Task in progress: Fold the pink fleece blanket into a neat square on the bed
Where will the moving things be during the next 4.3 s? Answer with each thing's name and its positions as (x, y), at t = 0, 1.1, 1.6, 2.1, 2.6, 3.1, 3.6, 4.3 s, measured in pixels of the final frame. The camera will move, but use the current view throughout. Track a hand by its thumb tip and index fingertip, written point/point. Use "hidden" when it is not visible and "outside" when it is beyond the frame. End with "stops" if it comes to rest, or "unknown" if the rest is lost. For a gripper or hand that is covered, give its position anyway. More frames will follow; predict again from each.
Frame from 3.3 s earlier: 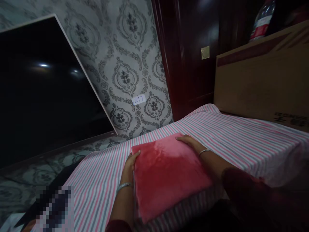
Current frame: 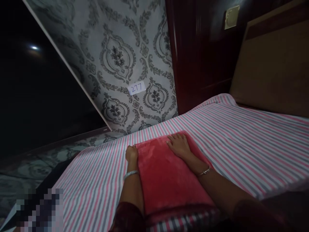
right hand: (167, 141)/(167, 136) (193, 174)/(186, 159) (193, 191)/(183, 172) (192, 203)/(178, 188) (217, 205)/(203, 188) (227, 198)/(212, 184) (234, 195)/(213, 181) (229, 176)/(218, 167)

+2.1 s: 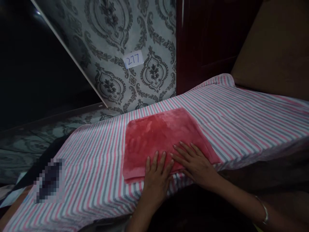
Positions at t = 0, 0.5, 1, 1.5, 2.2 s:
left hand: (171, 176)/(172, 160) (139, 180)/(140, 165) (138, 176)/(143, 163) (131, 176)/(136, 163) (124, 163)/(124, 159)
right hand: (180, 166)/(170, 155) (201, 165)/(191, 153) (209, 161)/(199, 150) (216, 158)/(201, 148) (214, 145)/(206, 139)

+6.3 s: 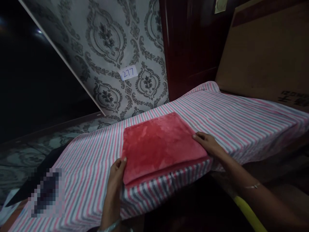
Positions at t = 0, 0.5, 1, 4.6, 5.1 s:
left hand: (128, 158)/(128, 162) (132, 178)/(132, 171) (130, 180)/(127, 174) unknown
right hand: (191, 136)/(194, 141) (199, 157)/(196, 151) (204, 153)/(204, 147) (175, 114)/(173, 116) (174, 117)/(172, 116)

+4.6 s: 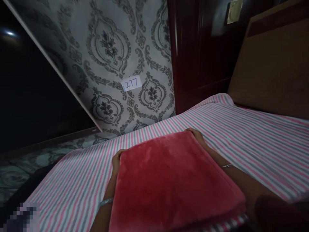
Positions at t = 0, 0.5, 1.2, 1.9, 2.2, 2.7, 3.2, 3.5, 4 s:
right hand: (186, 132)/(183, 134) (186, 137)/(183, 135) (189, 141)/(192, 141) (216, 180)/(211, 177) (221, 181)/(217, 179) (190, 193)/(184, 170) (196, 192)/(189, 171) (176, 192)/(164, 178) (176, 191)/(166, 174)

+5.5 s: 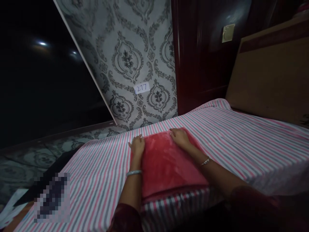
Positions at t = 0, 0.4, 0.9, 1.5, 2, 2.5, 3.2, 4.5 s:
pink fleece blanket: (168, 161) (168, 161) (168, 161) (167, 160) (168, 161) (168, 162) (168, 161) (171, 170)
left hand: (144, 138)/(144, 134) (163, 147)/(160, 139) (148, 158)/(145, 149) (138, 165)/(130, 160) (141, 172)/(134, 161) unknown
right hand: (170, 133)/(169, 130) (167, 145)/(164, 138) (187, 146)/(185, 137) (195, 151)/(195, 143) (200, 155)/(199, 143) (205, 160)/(201, 143) (212, 181)/(201, 160) (181, 129)/(181, 127)

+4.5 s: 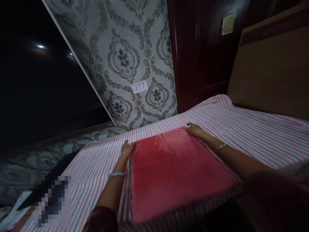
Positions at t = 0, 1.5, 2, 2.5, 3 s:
pink fleece blanket: (171, 169) (166, 170) (168, 169) (174, 156) (184, 168)
right hand: (181, 128)/(181, 125) (184, 134)/(186, 129) (192, 146)/(187, 139) (186, 114)/(180, 108) (197, 125)/(195, 119)

